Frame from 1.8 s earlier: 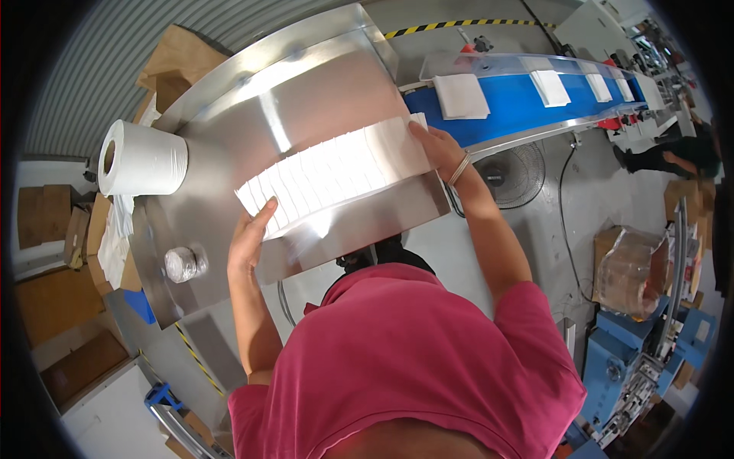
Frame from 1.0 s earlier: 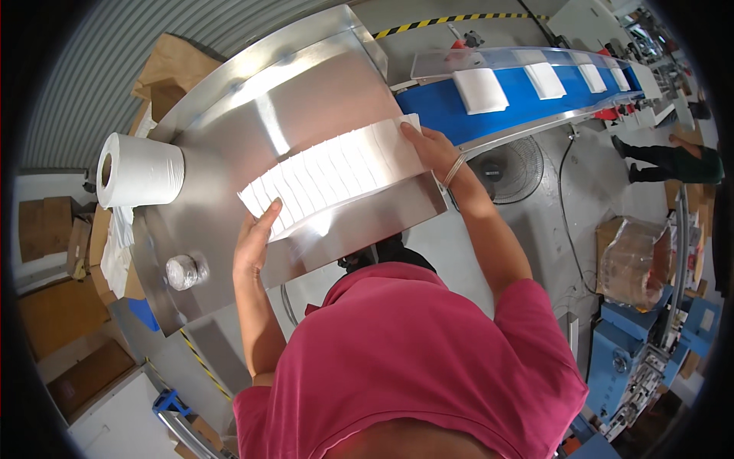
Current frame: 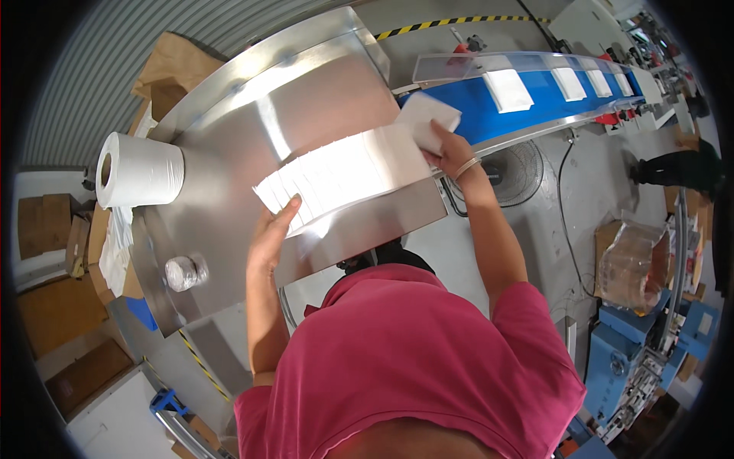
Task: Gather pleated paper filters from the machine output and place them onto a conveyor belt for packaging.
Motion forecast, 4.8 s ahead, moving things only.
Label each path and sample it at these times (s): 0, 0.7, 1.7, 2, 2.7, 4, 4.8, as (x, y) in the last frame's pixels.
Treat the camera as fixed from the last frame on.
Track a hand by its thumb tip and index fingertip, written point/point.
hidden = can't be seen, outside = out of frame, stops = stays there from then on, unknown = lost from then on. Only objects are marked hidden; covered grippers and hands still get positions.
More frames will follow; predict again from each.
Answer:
row of white pleated paper filters: (342, 174) (342, 173) (352, 170) (367, 163) (359, 168) (370, 161) (375, 159)
small stack of white paper filters: (427, 119) (578, 79) (578, 79) (578, 79) (578, 79) hidden hidden
small stack of white paper filters: hidden (419, 134) (517, 89) (517, 89) (517, 89) hidden hidden
small stack of white paper filters: hidden hidden hidden hidden (437, 122) (603, 80) (603, 80)
left hand: (297, 199)/(283, 188) (305, 195)/(288, 189) (323, 188)/(297, 180) (336, 183)/(307, 178) (333, 183)/(298, 186) (357, 175)/(318, 173) (367, 168)/(330, 165)
right hand: (424, 143)/(423, 135) (420, 139)/(421, 138) (414, 139)/(413, 140) (427, 125)/(411, 136) (432, 128)/(422, 128) (408, 137)/(406, 140) (407, 132)/(406, 135)

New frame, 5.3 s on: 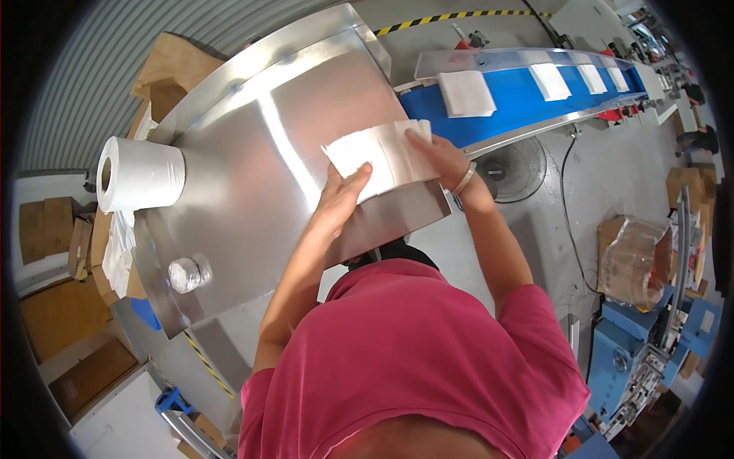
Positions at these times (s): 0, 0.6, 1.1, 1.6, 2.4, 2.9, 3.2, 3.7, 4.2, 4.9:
row of white pleated paper filters: (381, 156) (381, 158) (381, 155) (391, 155) (384, 154) (384, 148) (365, 166) (374, 169) (379, 163) hidden
small stack of white paper filters: hidden (442, 110) (595, 76) (595, 76) (595, 76) (595, 76) (595, 76) hidden hidden hidden
small stack of white paper filters: hidden hidden hidden hidden (431, 113) (482, 93) stops
small stack of white paper filters: hidden hidden hidden hidden hidden hidden (411, 140) (480, 96) stops
left hand: (370, 163)/(338, 160) (372, 163)/(344, 162) (381, 159)/(355, 157) (379, 155)/(360, 153) (378, 153)/(365, 153) (384, 153)/(353, 153) (371, 175)/(365, 156) (369, 184)/(355, 165) (365, 188)/(365, 164) (375, 204)/(371, 176)
right hand: (411, 131)/(402, 138) (440, 117)/(429, 126) (403, 127)/(395, 137) (434, 120)/(417, 129) (432, 120)/(419, 128) (388, 137)/(393, 136) (414, 139)/(413, 133) (426, 143)/(420, 133) (399, 155)/(390, 163) (524, 88)/(539, 83)

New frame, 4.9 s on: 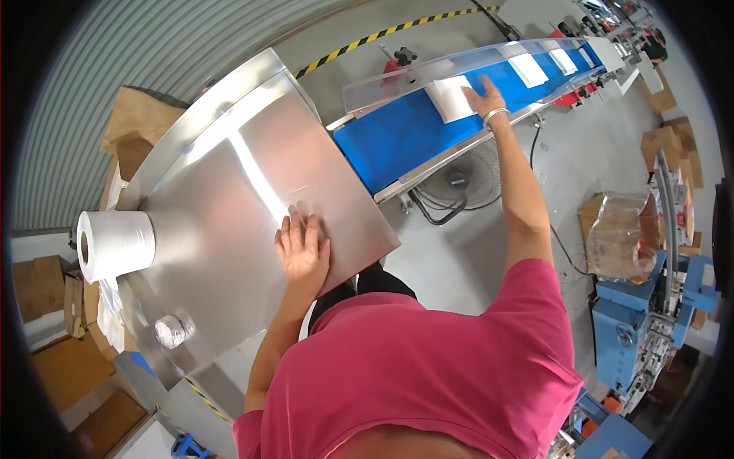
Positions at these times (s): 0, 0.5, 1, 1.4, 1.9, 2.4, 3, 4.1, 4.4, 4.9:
left hand: (325, 242)/(315, 217) (282, 379)/(281, 359) unknown
right hand: (465, 89)/(480, 81) (343, 185)/(344, 155) (227, 375)/(221, 373) (224, 411)/(222, 410) (209, 430)/(208, 429) (220, 445)/(220, 444) outside outside outside outside

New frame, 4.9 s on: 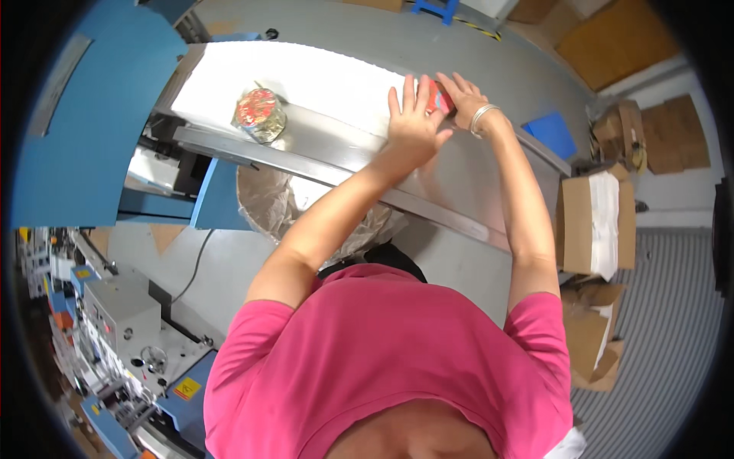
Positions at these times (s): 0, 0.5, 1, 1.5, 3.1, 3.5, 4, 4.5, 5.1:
long row of white pleated paper filters: (327, 86) (327, 86) (351, 82) (351, 80) (320, 79) (323, 83) (380, 89) (404, 110) (391, 108)
red cup: (439, 99) (441, 122) (440, 170) (440, 170) (440, 170) (440, 170) (440, 170) (440, 170) (445, 146)
left hand: (445, 129)/(437, 110) (396, 120)/(394, 120) (409, 134)/(399, 125) (412, 120)/(408, 97) (235, 55)/(236, 53) (243, 44)/(223, 56) (320, 49)/(288, 57) (375, 110)/(350, 103) (446, 156)/(424, 104)
right hand: (456, 122)/(446, 76) (435, 147)/(443, 103) (427, 122)/(436, 108) (428, 115)/(425, 127) (405, 92)/(400, 102) (402, 90)/(396, 99) (460, 104)/(456, 121) (492, 125)/(488, 133) (496, 128)/(494, 134)

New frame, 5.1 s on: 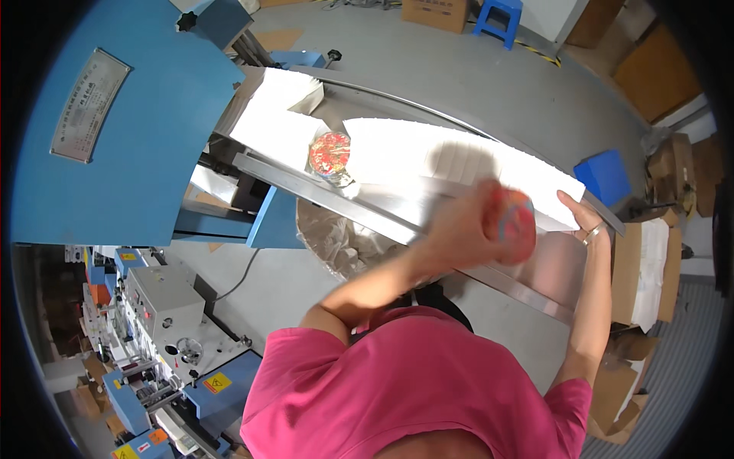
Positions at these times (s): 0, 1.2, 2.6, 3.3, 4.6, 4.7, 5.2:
long row of white pleated paper filters: (459, 170) (482, 170) (535, 424) outside outside stops
red cup: (509, 225) (324, 100) hidden hidden hidden hidden hidden
left hand: (509, 233)/(493, 173) (413, 119)/(394, 128) (539, 365)/(560, 336) outside outside stops
right hand: (559, 191)/(556, 192) (558, 193)/(558, 197) outside outside outside outside outside

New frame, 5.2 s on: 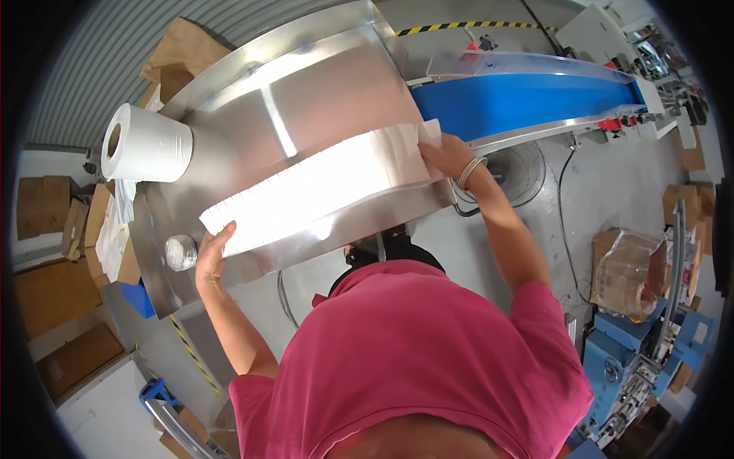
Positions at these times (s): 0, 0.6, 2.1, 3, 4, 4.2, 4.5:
long row of white pleated paper filters: (319, 186) (328, 181) (328, 184) (330, 179) (328, 177) (329, 175) (337, 170)
small stack of white paper filters: hidden hidden hidden hidden (426, 137) (442, 120) (468, 91)
left hand: (232, 225)/(226, 218) (232, 223)/(225, 217) (238, 221)/(232, 211) (249, 215)/(241, 205) unknown
right hand: (421, 141)/(425, 139) (418, 121)/(407, 133) (414, 127)/(406, 135) (411, 129)/(414, 135) (416, 131)/(414, 135) (449, 116)/(440, 120) (412, 123)/(403, 132)

